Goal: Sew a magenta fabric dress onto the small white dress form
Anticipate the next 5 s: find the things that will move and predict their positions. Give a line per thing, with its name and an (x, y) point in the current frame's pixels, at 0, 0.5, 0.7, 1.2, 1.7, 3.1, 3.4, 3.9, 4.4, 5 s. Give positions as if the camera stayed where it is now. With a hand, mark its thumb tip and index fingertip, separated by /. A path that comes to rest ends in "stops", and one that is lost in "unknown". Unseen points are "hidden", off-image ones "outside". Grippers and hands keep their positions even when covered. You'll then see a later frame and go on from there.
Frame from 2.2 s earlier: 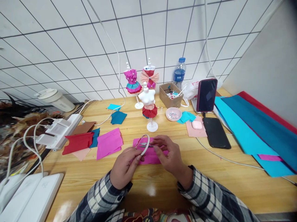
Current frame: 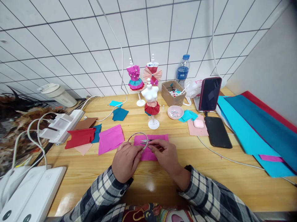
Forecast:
thin white tape roll: (138, 143) (131, 141) (129, 141) (130, 139) (121, 123) (122, 128) stops
long white tape strip: hidden (150, 142) (150, 144) (147, 149) (174, 146) (144, 150) (139, 157) (138, 158) (140, 158) (142, 158)
left hand: (141, 152)/(144, 149) (129, 150)/(134, 148) (128, 149)/(132, 147) (125, 145)/(130, 143) (119, 125)/(122, 117) (135, 151)/(137, 145) (134, 151)/(136, 150) (133, 153)/(136, 151) (135, 153)/(136, 150) (138, 159)/(136, 150)
right hand: (149, 146)/(148, 144) (166, 136)/(166, 138) (167, 142)/(166, 144) (167, 153)/(163, 154) (182, 149)/(182, 152) (149, 153)/(148, 154) (141, 156)/(144, 162) (140, 157)/(142, 161) (144, 156)/(146, 160) (145, 156)/(147, 160)

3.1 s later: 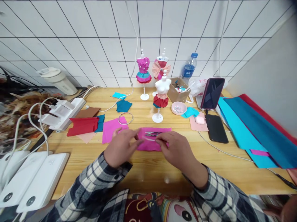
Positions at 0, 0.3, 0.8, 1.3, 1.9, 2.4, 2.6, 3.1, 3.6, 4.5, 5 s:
long white tape strip: (151, 139) (144, 146) (140, 148) (142, 148) (144, 148) (147, 149) (149, 148) (150, 149) (151, 148) (154, 146) (154, 146)
left hand: (142, 139)/(143, 134) (139, 141)/(140, 141) (137, 143)/(141, 141) (139, 143)/(141, 141) (142, 149)/(140, 141) (141, 149)/(141, 141) (141, 149)/(140, 141) (141, 148)/(141, 141) (141, 146)/(140, 137) (114, 114)/(114, 113) (127, 125)/(126, 124)
right hand: (157, 141)/(155, 142) (147, 144)/(150, 150) (145, 146)/(147, 150) (148, 146)/(150, 150) (149, 146)/(150, 150) (156, 147)/(155, 146) (160, 146)/(158, 145) (161, 148)/(162, 148) (163, 147)/(164, 146) (182, 133)/(183, 134) (180, 132)/(180, 134)

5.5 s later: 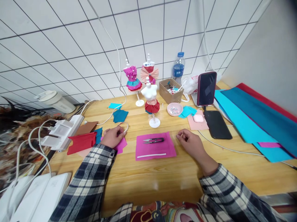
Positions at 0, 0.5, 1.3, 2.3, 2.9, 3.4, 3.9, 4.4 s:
thin white tape roll: (122, 130) (131, 134) (145, 142) (144, 143) (131, 136) (124, 131) stops
short white tape strip: hidden hidden hidden hidden (164, 144) (172, 153) stops
left hand: (125, 133)/(122, 133) (131, 142)/(127, 142) (150, 153)/(153, 152) (147, 151)/(150, 148) (130, 141)/(134, 143) (152, 155)/(156, 151) (164, 163)/(165, 157) (164, 163)/(166, 157)
right hand: (177, 136)/(179, 138) (162, 147)/(156, 139) (153, 149)/(152, 142) (155, 144)/(156, 145) (166, 145)/(164, 146) (175, 151)/(178, 155) stops

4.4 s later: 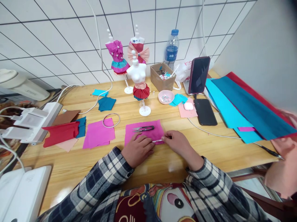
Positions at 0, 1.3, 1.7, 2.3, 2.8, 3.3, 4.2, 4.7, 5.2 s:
left hand: (153, 150)/(155, 145) (155, 152)/(157, 143) (157, 153)/(158, 141) (134, 145)/(139, 136) (100, 135)/(104, 130) (111, 136)/(113, 136) (112, 137)/(120, 148) (129, 146)/(132, 148) (129, 144)/(131, 147)
right hand: (163, 138)/(165, 142) (165, 139)/(168, 139) (166, 137)/(170, 133) (166, 134)/(170, 129) (151, 131)/(149, 126) (138, 144)/(138, 145) (133, 147)/(132, 145) (131, 150)/(129, 144) (131, 144)/(131, 144)

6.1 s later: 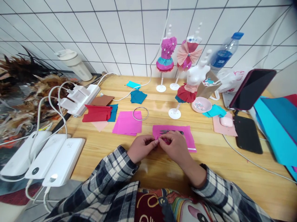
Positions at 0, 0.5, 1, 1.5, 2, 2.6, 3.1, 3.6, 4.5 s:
long white tape strip: hidden hidden hidden hidden hidden (162, 143) (182, 147) (207, 149) hidden
magenta fabric rectangle: (174, 138) (173, 138) (174, 138) (174, 137) (174, 138) (173, 138) (172, 139) (171, 138) (166, 139)
left hand: (161, 142)/(159, 145) (158, 142)/(158, 145) (160, 141)/(158, 145) (158, 143)/(159, 145) (158, 143)/(159, 146) (158, 145)/(155, 149) (157, 148)/(151, 151) (156, 148)/(149, 150) (151, 144)/(146, 145)
right hand: (160, 139)/(159, 140) (159, 140)/(157, 141) (160, 140)/(158, 141) (159, 141)/(157, 142) (159, 142)/(158, 142) (166, 142)/(166, 144) (195, 147)/(195, 149) (228, 148)/(228, 150) unknown

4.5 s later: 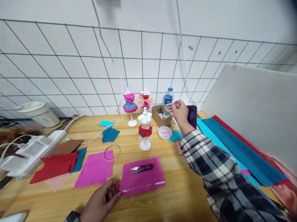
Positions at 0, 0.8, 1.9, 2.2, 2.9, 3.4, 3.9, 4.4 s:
left hand: (124, 190)/(118, 194) (124, 193)/(120, 196) (156, 182)/(160, 182) (159, 182)/(161, 181) (161, 183)/(162, 182) (162, 185)/(163, 186) (161, 183)/(163, 184) (159, 184)/(163, 184)

